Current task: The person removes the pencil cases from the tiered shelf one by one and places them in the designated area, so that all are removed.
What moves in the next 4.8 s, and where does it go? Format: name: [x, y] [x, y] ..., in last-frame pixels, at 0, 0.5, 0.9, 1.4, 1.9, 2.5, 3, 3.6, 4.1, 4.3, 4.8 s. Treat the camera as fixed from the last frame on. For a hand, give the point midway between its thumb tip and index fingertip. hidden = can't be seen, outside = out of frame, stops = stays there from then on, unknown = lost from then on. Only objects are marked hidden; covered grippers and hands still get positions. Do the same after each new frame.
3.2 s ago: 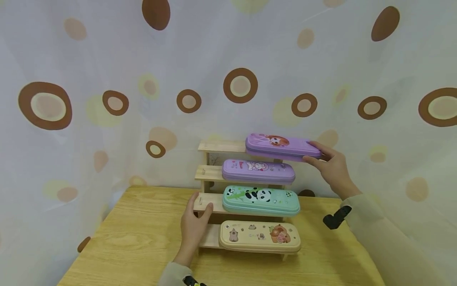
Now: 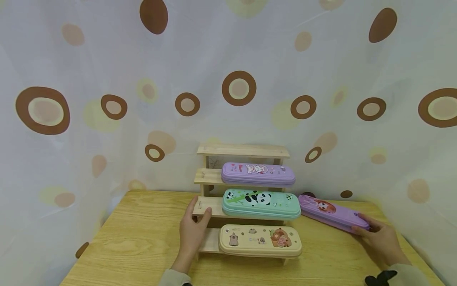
purple pencil case with red-haired girl: [333, 213] [332, 214] [340, 219] stops
lavender pencil case with white bunny: [258, 173] [258, 173] [258, 173] [258, 173] [258, 173] [258, 173] [258, 173] [259, 174] [265, 176] [269, 177] [281, 180]
right hand: [356, 216] [355, 216] [356, 209] [340, 198] [319, 188] [298, 177] [287, 174] [285, 174] [291, 178] [296, 179] [308, 183]

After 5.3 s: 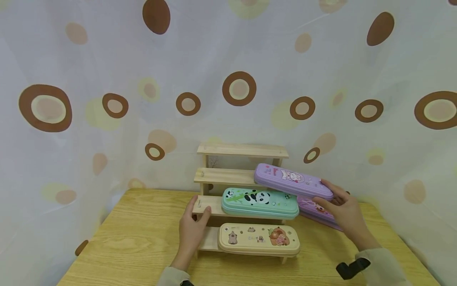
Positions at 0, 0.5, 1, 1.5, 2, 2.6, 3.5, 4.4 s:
lavender pencil case with white bunny: [293, 181] [309, 185] [325, 190] [335, 202] [333, 215] [334, 224] [330, 229] [338, 231]
right hand: [321, 188] [338, 193] [353, 200] [363, 211] [359, 221] [360, 229] [357, 235] [352, 225]

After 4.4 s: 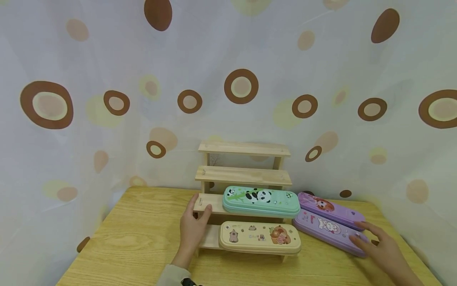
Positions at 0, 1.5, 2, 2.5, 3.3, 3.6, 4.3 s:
mint green panda pencil case: [261, 200] [261, 200] [261, 200] [259, 200] [259, 201] [264, 203] [270, 205]
right hand: [353, 224] [303, 200] [295, 198] [286, 198] [283, 203] [287, 204] [294, 207]

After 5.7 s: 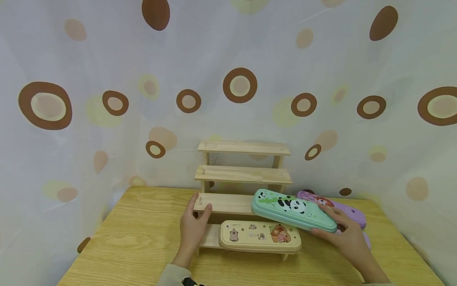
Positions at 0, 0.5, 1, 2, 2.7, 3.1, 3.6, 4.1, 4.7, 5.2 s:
mint green panda pencil case: [294, 211] [307, 213] [321, 217] [344, 231] [338, 243] [337, 248] [336, 252] [340, 254] stops
right hand: [319, 214] [331, 217] [345, 221] [367, 236] [359, 243] [358, 246] [357, 253] [359, 252] [352, 241] [325, 235]

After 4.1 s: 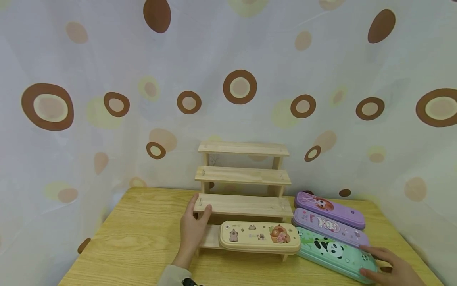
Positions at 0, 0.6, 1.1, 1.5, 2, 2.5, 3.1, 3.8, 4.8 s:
cream pencil case with cartoon animals: [260, 236] [260, 236] [260, 236] [260, 236] [260, 236] [260, 236] [259, 235] [260, 237] [268, 244]
right hand: [359, 252] [351, 241] [324, 235] [310, 231] [293, 230] [283, 231] [275, 235] [274, 236] [284, 240]

